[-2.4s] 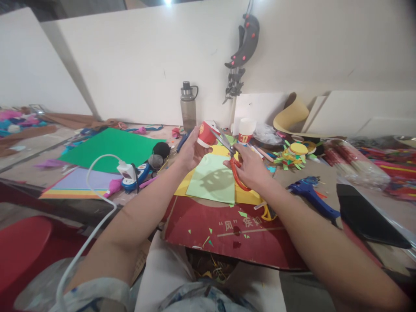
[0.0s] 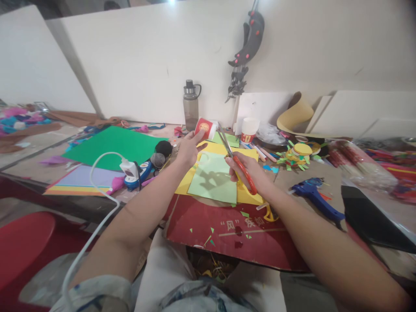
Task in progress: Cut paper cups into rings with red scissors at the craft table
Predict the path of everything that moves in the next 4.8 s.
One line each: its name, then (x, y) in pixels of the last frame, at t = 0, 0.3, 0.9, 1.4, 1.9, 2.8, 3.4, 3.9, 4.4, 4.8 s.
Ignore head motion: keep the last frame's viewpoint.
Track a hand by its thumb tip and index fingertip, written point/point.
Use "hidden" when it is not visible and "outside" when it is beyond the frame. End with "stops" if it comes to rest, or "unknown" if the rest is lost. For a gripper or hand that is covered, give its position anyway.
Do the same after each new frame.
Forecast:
left hand: (205, 129)/(200, 132) (203, 128)/(193, 128) (197, 122)/(196, 126) (199, 123)/(201, 128) (201, 123)/(202, 126) (205, 126)/(203, 129) (206, 127)/(206, 127) stops
right hand: (222, 159)/(226, 164) (222, 162)/(224, 160) (218, 166)/(224, 171) (218, 168)/(226, 174) (218, 167)/(226, 174) (218, 167)/(224, 174) (218, 167)/(225, 174) (217, 168)/(225, 174) (220, 166)/(225, 173) (222, 169)/(225, 169)

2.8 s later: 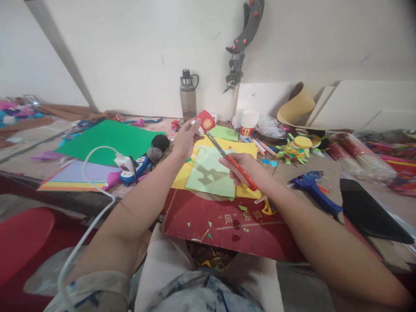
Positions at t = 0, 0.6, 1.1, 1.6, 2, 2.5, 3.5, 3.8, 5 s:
red and white paper cup: (205, 122) (206, 122) (206, 121) (207, 122) (206, 122) (205, 123) (207, 125) (207, 124) (213, 127)
left hand: (202, 118)/(200, 122) (203, 119)/(203, 120) (204, 120)/(203, 118) (206, 121)/(204, 118) (204, 120)/(202, 117) (198, 116)/(199, 123) (196, 113)/(204, 126) (195, 110)/(203, 124) (204, 116)/(211, 128)

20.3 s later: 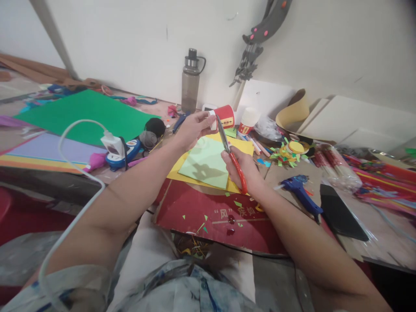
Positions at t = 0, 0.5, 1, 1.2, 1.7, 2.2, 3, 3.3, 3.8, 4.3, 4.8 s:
left hand: (218, 115)/(217, 120) (222, 123)/(223, 116) (221, 119)/(219, 114) (218, 114)/(217, 121) (222, 120)/(221, 117) (222, 121)/(221, 116) (222, 118)/(220, 119) (221, 119)/(218, 118) (220, 116)/(219, 117) (221, 121)/(220, 114) (219, 114)/(219, 121)

